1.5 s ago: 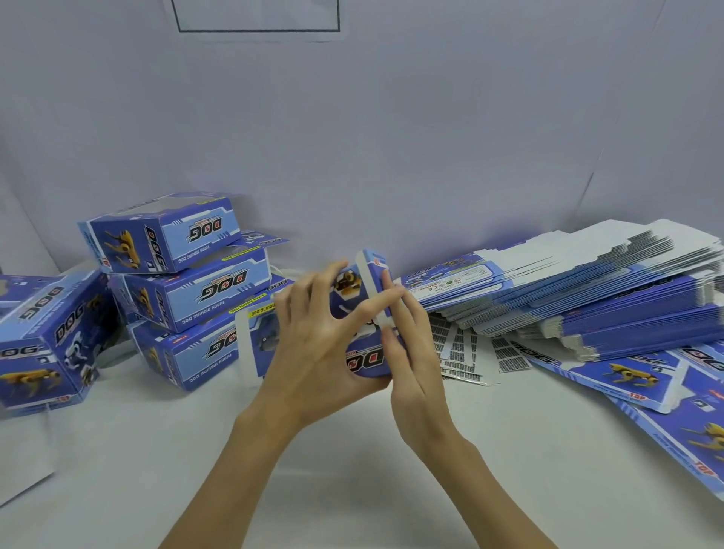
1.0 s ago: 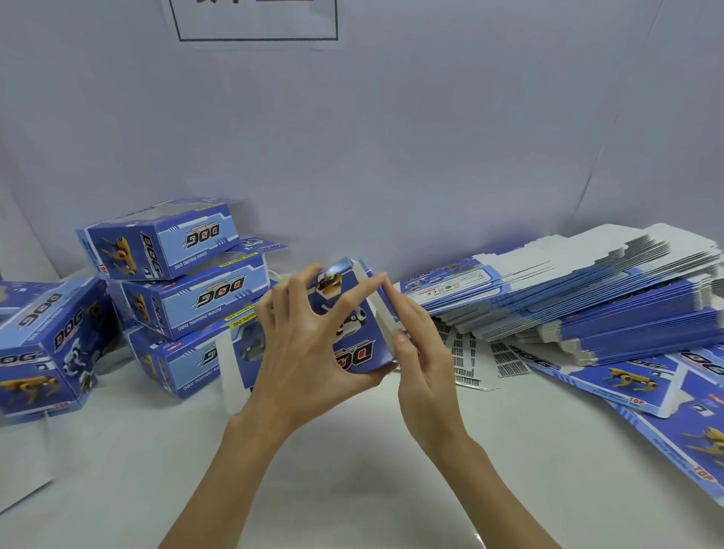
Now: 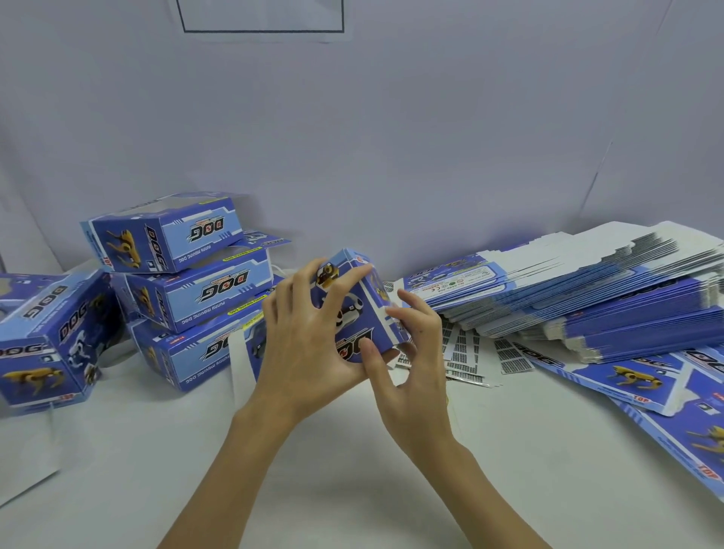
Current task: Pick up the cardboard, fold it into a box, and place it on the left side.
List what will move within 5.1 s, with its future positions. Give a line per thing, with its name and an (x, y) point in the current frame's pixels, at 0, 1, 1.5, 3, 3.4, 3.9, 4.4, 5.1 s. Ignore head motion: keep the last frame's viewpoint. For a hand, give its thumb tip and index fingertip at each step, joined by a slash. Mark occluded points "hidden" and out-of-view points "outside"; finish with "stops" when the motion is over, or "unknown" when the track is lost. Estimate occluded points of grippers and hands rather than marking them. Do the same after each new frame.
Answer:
blue DOG toy box: (322, 317) (327, 309) (326, 304) (356, 329) (368, 337) (351, 320) (362, 347) (363, 380)
left hand: (384, 346)/(358, 266) (388, 337)/(360, 269) (384, 338)/(354, 275) (343, 308)/(303, 260) (357, 311)/(325, 263) (348, 297)/(313, 253) (349, 303)/(306, 250) (345, 303)/(336, 282)
right hand: (369, 341)/(391, 309) (367, 345)/(385, 302) (357, 338)/(392, 285) (378, 339)/(411, 274) (395, 323)/(423, 271) (379, 326)/(426, 269) (363, 344)/(417, 279) (398, 313)/(402, 299)

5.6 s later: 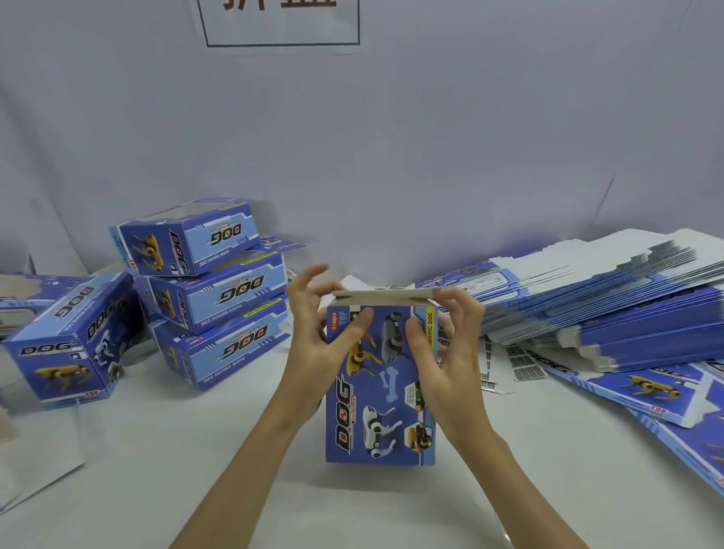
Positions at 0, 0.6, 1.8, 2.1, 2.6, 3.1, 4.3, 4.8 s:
blue DOG toy box: (381, 383) (381, 386) (370, 324) (370, 336) (353, 311) (376, 186) (5, 294) (5, 294)
blue DOG cardboard box blank: (473, 284) (473, 284) (473, 284) (473, 284) (473, 284) (473, 284) (460, 293) (452, 299)
left hand: (366, 302)/(334, 270) (356, 304)/(357, 296) (376, 328)/(330, 254) (366, 323)/(373, 306) (337, 299)/(324, 289) (274, 309)/(322, 331) (295, 318)/(329, 342) (303, 321)/(329, 343)
right hand: (414, 317)/(431, 288) (421, 314)/(411, 302) (434, 308)/(428, 284) (411, 316)/(388, 308) (384, 344)/(399, 300) (373, 229)/(390, 236) (432, 323)/(419, 319) (433, 344)/(416, 333)

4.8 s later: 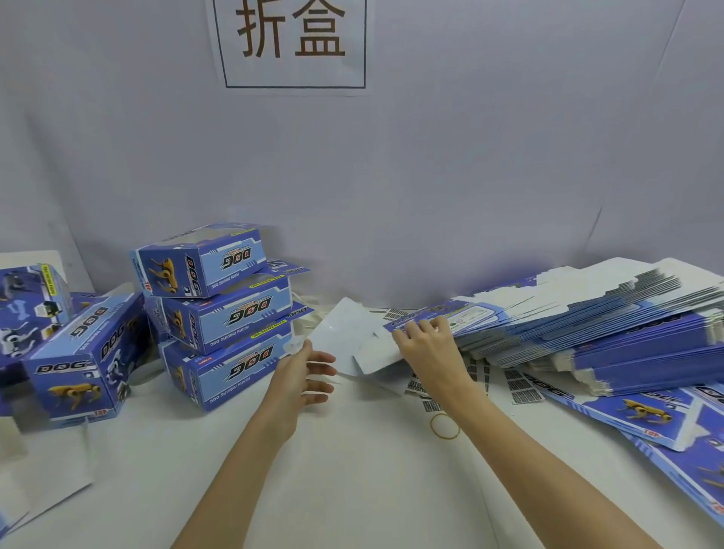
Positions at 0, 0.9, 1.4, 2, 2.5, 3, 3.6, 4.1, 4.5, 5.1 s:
blue DOG cardboard box blank: (450, 323) (380, 348) (388, 346) (361, 303) (370, 371) (394, 427) (407, 424) (364, 368) (361, 352) (369, 350)
left hand: (308, 343)/(332, 365) (336, 342)/(293, 304) (305, 337)/(292, 328) (346, 337)/(341, 321) (347, 365)/(343, 340) (366, 399)/(369, 359) (413, 412)/(374, 342) (364, 349)/(354, 313) (345, 332)/(352, 331) (350, 333)/(359, 322)
right hand: (433, 366)/(416, 355) (444, 331)/(433, 344) (424, 346)/(423, 336) (394, 352)/(406, 318) (397, 356)/(422, 316) (407, 350)/(432, 335) (415, 329)/(436, 308) (409, 328)/(442, 301) (371, 345)/(398, 316) (382, 339)/(412, 304)

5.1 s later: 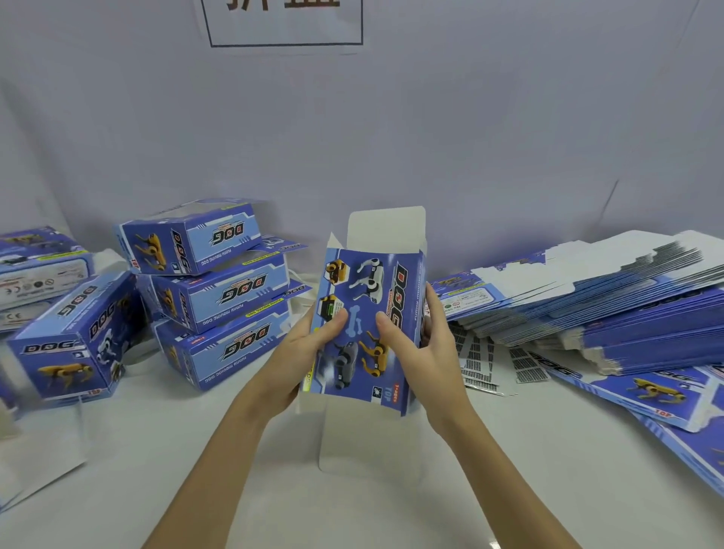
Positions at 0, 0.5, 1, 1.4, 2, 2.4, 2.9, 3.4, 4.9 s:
blue DOG cardboard box blank: (368, 328) (370, 328) (357, 323) (370, 330) (374, 316) (366, 330) (376, 350) (376, 365) (359, 338)
left hand: (346, 311)/(356, 300) (337, 299)/(350, 289) (322, 296)/(354, 313) (354, 316)/(360, 306) (315, 302)/(328, 302) (358, 322)/(339, 295) (367, 335)/(349, 289) (344, 304)/(328, 267) (306, 287)/(286, 253)
right hand: (380, 316)/(413, 280) (386, 318)/(388, 305) (397, 310)/(371, 311) (379, 318)/(376, 316) (390, 326)/(392, 307) (371, 347)/(394, 295) (405, 314)/(440, 264) (399, 332)/(419, 278) (353, 350)/(394, 283)

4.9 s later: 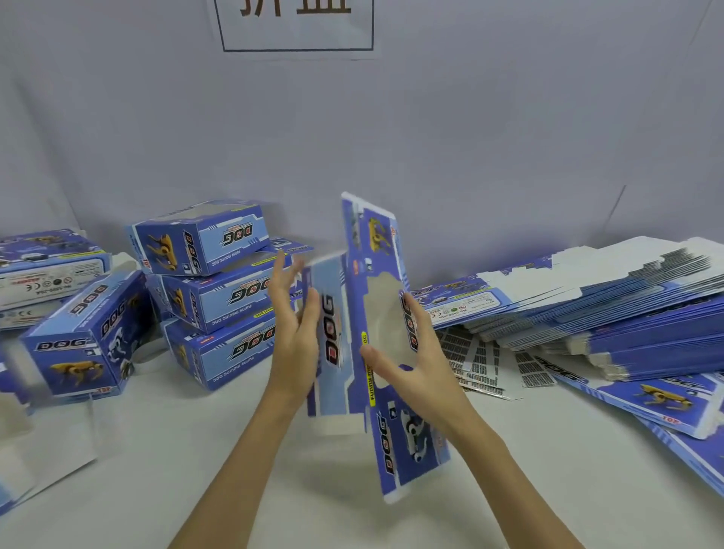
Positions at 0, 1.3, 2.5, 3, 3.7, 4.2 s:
blue DOG cardboard box blank: (368, 340) (390, 367) (380, 387) (363, 394) (359, 408) (365, 392)
left hand: (316, 288)/(296, 255) (372, 320)/(355, 303) (361, 323)/(356, 305) (343, 305)/(354, 305) (365, 323)/(359, 336) (355, 304)/(360, 299)
right hand: (362, 352)/(402, 286) (416, 315)/(409, 305) (406, 320)/(406, 316) (396, 328)/(390, 320) (396, 327)/(388, 338) (404, 320)/(395, 328)

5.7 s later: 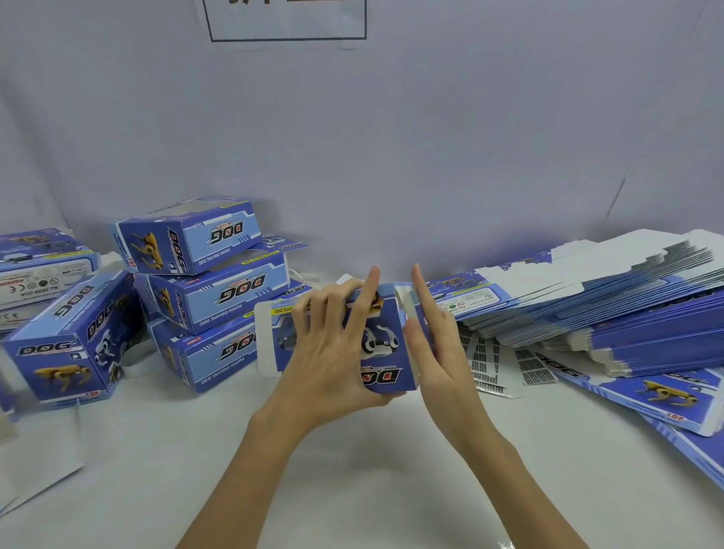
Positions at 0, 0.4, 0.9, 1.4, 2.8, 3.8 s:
blue DOG cardboard box blank: (345, 340) (350, 347) (339, 339) (339, 339) (344, 339) (388, 299)
left hand: (405, 383)/(369, 273) (416, 393)/(398, 289) (407, 381)/(389, 291) (405, 381)/(395, 293) (406, 373)/(393, 290) (414, 374)/(376, 268)
right hand: (410, 317)/(418, 272) (405, 304)/(397, 284) (403, 327)/(401, 288) (415, 324)/(409, 285) (379, 350)/(400, 296) (393, 338)/(425, 290)

